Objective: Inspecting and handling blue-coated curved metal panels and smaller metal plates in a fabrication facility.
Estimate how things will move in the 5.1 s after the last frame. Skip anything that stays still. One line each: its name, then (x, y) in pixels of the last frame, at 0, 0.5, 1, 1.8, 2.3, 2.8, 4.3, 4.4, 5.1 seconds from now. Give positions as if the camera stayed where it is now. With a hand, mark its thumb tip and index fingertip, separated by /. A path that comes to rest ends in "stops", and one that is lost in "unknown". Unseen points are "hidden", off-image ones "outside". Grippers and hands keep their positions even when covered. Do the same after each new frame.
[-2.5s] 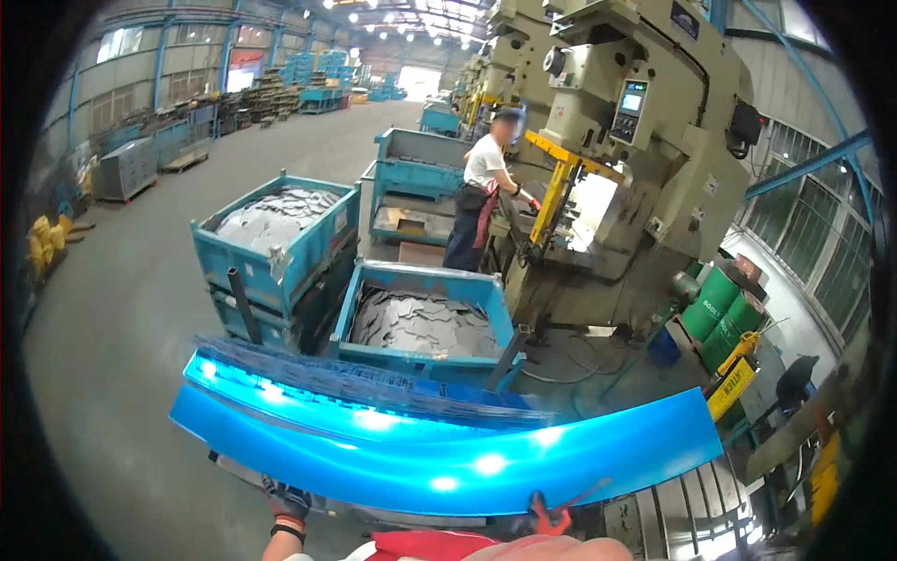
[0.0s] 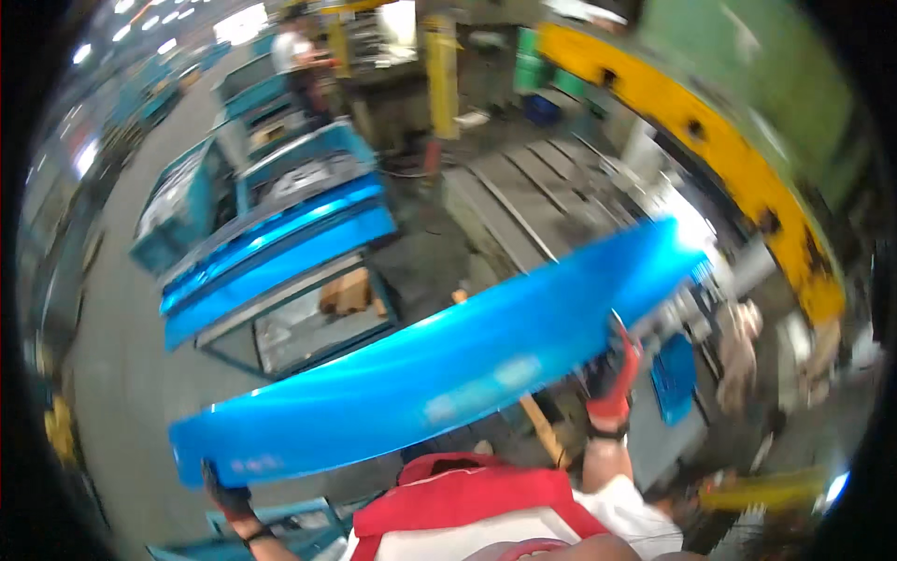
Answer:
long blue metal sheet: (448, 367) (498, 335) (475, 346) (386, 386) (455, 360) (508, 336) (462, 348) (463, 344) (474, 348)
metal tongs: (611, 344) (631, 304) (597, 342) (541, 367) (554, 369) (570, 374) (549, 369) (554, 365) (557, 372)
left hand: (225, 469)/(210, 454) (239, 467)/(211, 456) (241, 465)/(211, 455) (240, 481)/(244, 467) (193, 497)/(183, 480) (357, 399)/(363, 383) (252, 382)/(254, 366) (252, 384)/(253, 368) (254, 394)/(258, 381)
right hand: (628, 334)/(607, 317) (632, 298)/(620, 291) (572, 353)/(563, 350) (544, 354)/(532, 350) (567, 350)/(554, 340) (569, 372)/(550, 356) (541, 367)/(530, 357) (544, 365)/(533, 355) (543, 374)/(537, 364)

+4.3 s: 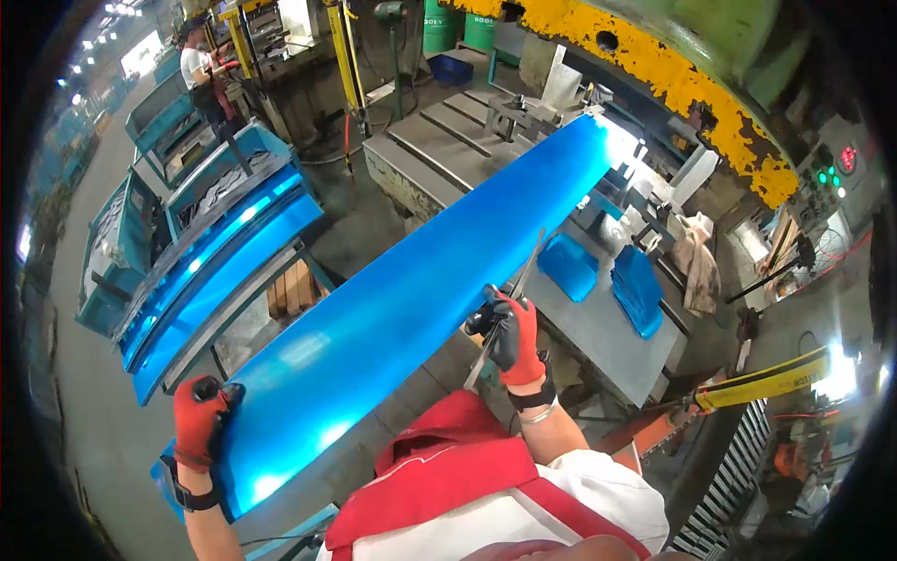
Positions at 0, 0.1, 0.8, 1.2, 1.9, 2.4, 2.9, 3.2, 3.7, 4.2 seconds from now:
long blue metal sheet: (413, 302) (414, 297) (426, 299) (422, 296) (421, 293) (420, 301) (429, 304) (441, 293) (438, 288) (442, 304)
metal tongs: (509, 302) (513, 296) (517, 304) (510, 299) (511, 303) (512, 301) (507, 320) (582, 266) (599, 194) (602, 189)
left hand: (220, 402)/(217, 385) (220, 404)/(217, 387) (226, 414)/(226, 399) (226, 403)/(226, 392) (225, 406)/(217, 392) (228, 406)/(222, 409) (250, 411)/(247, 402) (241, 413)/(240, 407) (221, 433)/(218, 435) (236, 451)/(234, 444)
right hand: (500, 301)/(486, 293) (502, 298)/(488, 291) (504, 309)/(496, 301) (495, 303)/(487, 298) (500, 306)/(489, 299) (505, 309)/(487, 297) (502, 313)/(493, 314) (587, 259)/(576, 254) (611, 172)/(588, 168) (614, 175)/(594, 172)

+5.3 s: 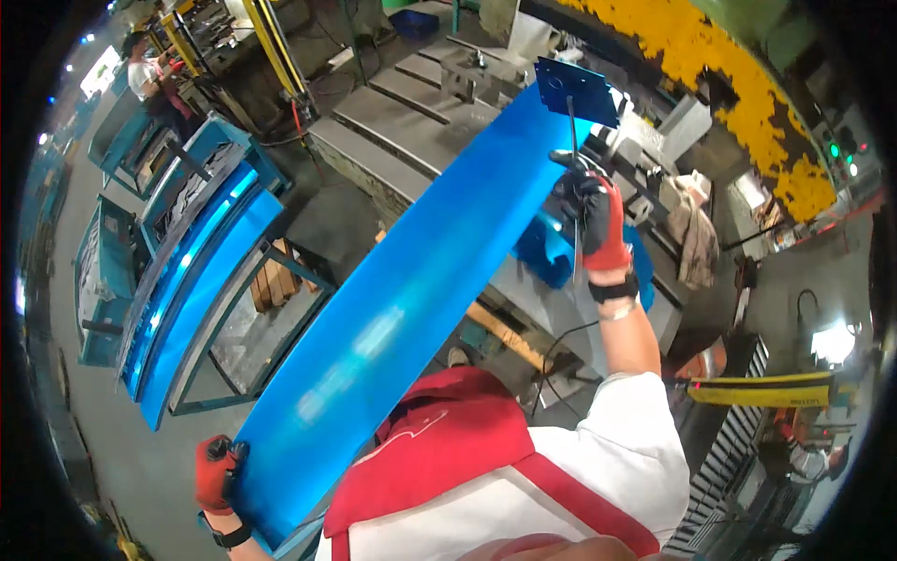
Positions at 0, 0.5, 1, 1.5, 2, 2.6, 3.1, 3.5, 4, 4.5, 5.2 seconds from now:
long blue metal sheet: (409, 288) (405, 268) (408, 268) (417, 278) (403, 284) (399, 290) (399, 296) (411, 283) (415, 276) stops
metal tongs: (576, 182) (529, 323) (498, 339) (504, 278) (502, 280) (503, 282) (505, 269) (509, 282) (559, 147) (545, 119) (542, 121)
small notched blue plate: (576, 91) (555, 255) (546, 248) stops
left hand: (231, 460)/(223, 440) (223, 431)/(215, 406) (243, 411)/(242, 397) (251, 406)/(251, 402) (265, 403)/(264, 390) (260, 403)/(260, 395) (262, 399)/(262, 398) (266, 403)/(266, 398) (268, 405)/(266, 403) (255, 422)/(254, 418) (252, 422)/(249, 424)
right hand: (590, 180)/(565, 170) (540, 311)/(525, 298) (500, 335)/(482, 330) (482, 288)/(488, 279) (489, 277)/(497, 278) (492, 278)/(497, 274) (497, 266)/(502, 254) (512, 268)/(510, 266) (572, 127)/(543, 130) (555, 102)/(539, 105) (561, 109)/(537, 106)

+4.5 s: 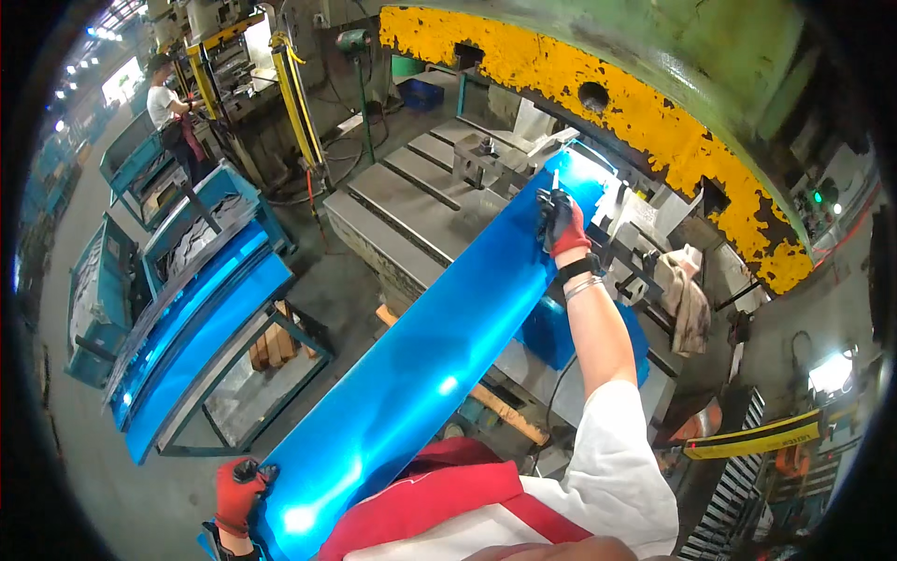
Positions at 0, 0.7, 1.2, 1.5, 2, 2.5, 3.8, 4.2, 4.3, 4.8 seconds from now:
long blue metal sheet: (428, 351) (426, 354) (434, 346) (410, 329) (390, 281) (390, 285) (408, 324) (417, 320) (418, 317) (439, 329)
metal tongs: (549, 208) (549, 213) (607, 265) (609, 290) (553, 266) (542, 252) (542, 380) (534, 404) (534, 408) (540, 382)
small notched blue plate: (580, 171) (580, 171) (580, 171) (580, 171) (580, 171) (580, 171) (549, 322) stops
left hand: (262, 484)/(260, 480) (257, 483)/(254, 484) (266, 478)/(260, 488) (255, 467)/(252, 481) (237, 458)/(246, 460) (235, 452)/(239, 460) (255, 444)/(260, 458) (261, 434)/(261, 450) (260, 429)/(259, 444) (286, 414)/(290, 404)
right hand: (559, 191)/(544, 194) (566, 201)/(544, 198) (614, 270)/(593, 263) (622, 290)/(602, 281) (573, 253)/(552, 252) (565, 231)/(547, 231) (555, 367)/(542, 359) (555, 397)/(530, 386) (554, 407)/(531, 394) (526, 394)/(517, 379)

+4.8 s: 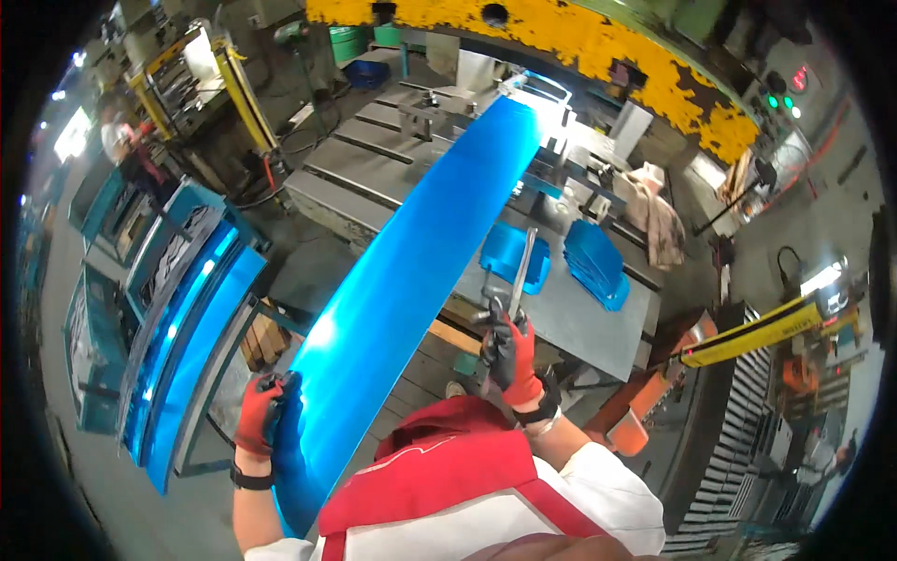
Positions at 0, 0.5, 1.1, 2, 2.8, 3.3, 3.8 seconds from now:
long blue metal sheet: (406, 273) (403, 291) (395, 308) (385, 323) (394, 297) (403, 302) (404, 297)
metal tongs: (513, 302) (473, 277) (479, 270) (479, 272) (522, 215) (502, 143) (505, 136)
left hand: (276, 388)/(279, 378) (273, 422)/(280, 415) (267, 443)/(265, 426) (265, 443)/(263, 427) (276, 444)/(277, 441) stops
right hand: (500, 315)/(489, 303) (457, 283)/(459, 286) (461, 278)/(466, 284) (466, 282)/(460, 283) (533, 198)/(512, 199) (512, 131)/(495, 135) (512, 135)/(502, 136)

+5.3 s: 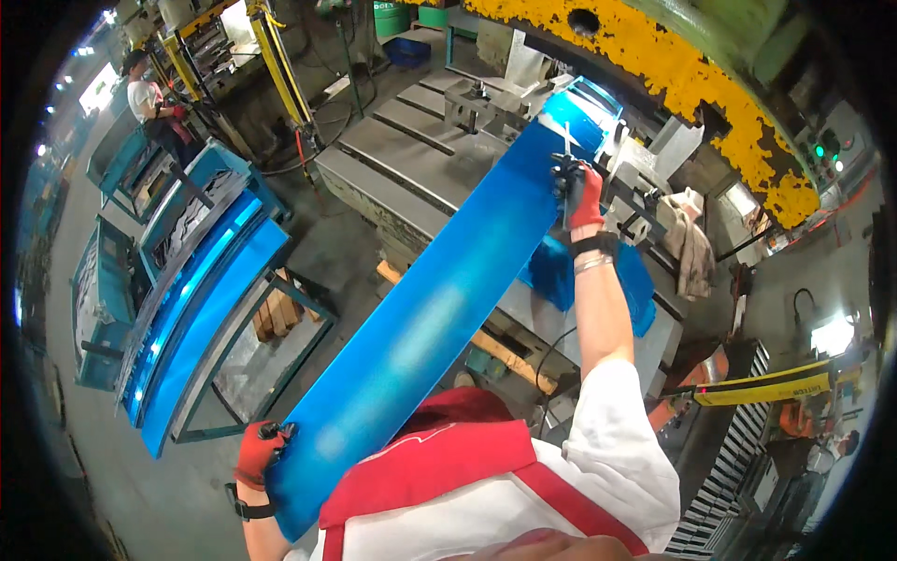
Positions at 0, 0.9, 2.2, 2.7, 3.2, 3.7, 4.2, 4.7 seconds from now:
long blue metal sheet: (435, 309) (441, 305) (443, 293) (422, 303) (420, 316) (422, 309) (414, 320) (432, 310)
metal tongs: (568, 171) (602, 335) (496, 341) (487, 335) (499, 339) (496, 338) (496, 345) (547, 267)
small notched blue plate: (573, 122) (609, 250) (559, 294) stops
left hand: (281, 441)/(280, 429) (284, 427)/(288, 424) (278, 427)/(286, 409) (252, 449)/(263, 439) (269, 465)/(272, 451) (264, 465)/(268, 452) (259, 469)/(265, 456) (273, 459)/(274, 443)
right hand: (576, 158)/(558, 159) (613, 336)/(597, 331) (493, 344)/(480, 344) (488, 337)/(467, 329) (500, 339)/(480, 338) (498, 341)/(476, 339) (500, 345)/(472, 334) (551, 253)/(547, 254)

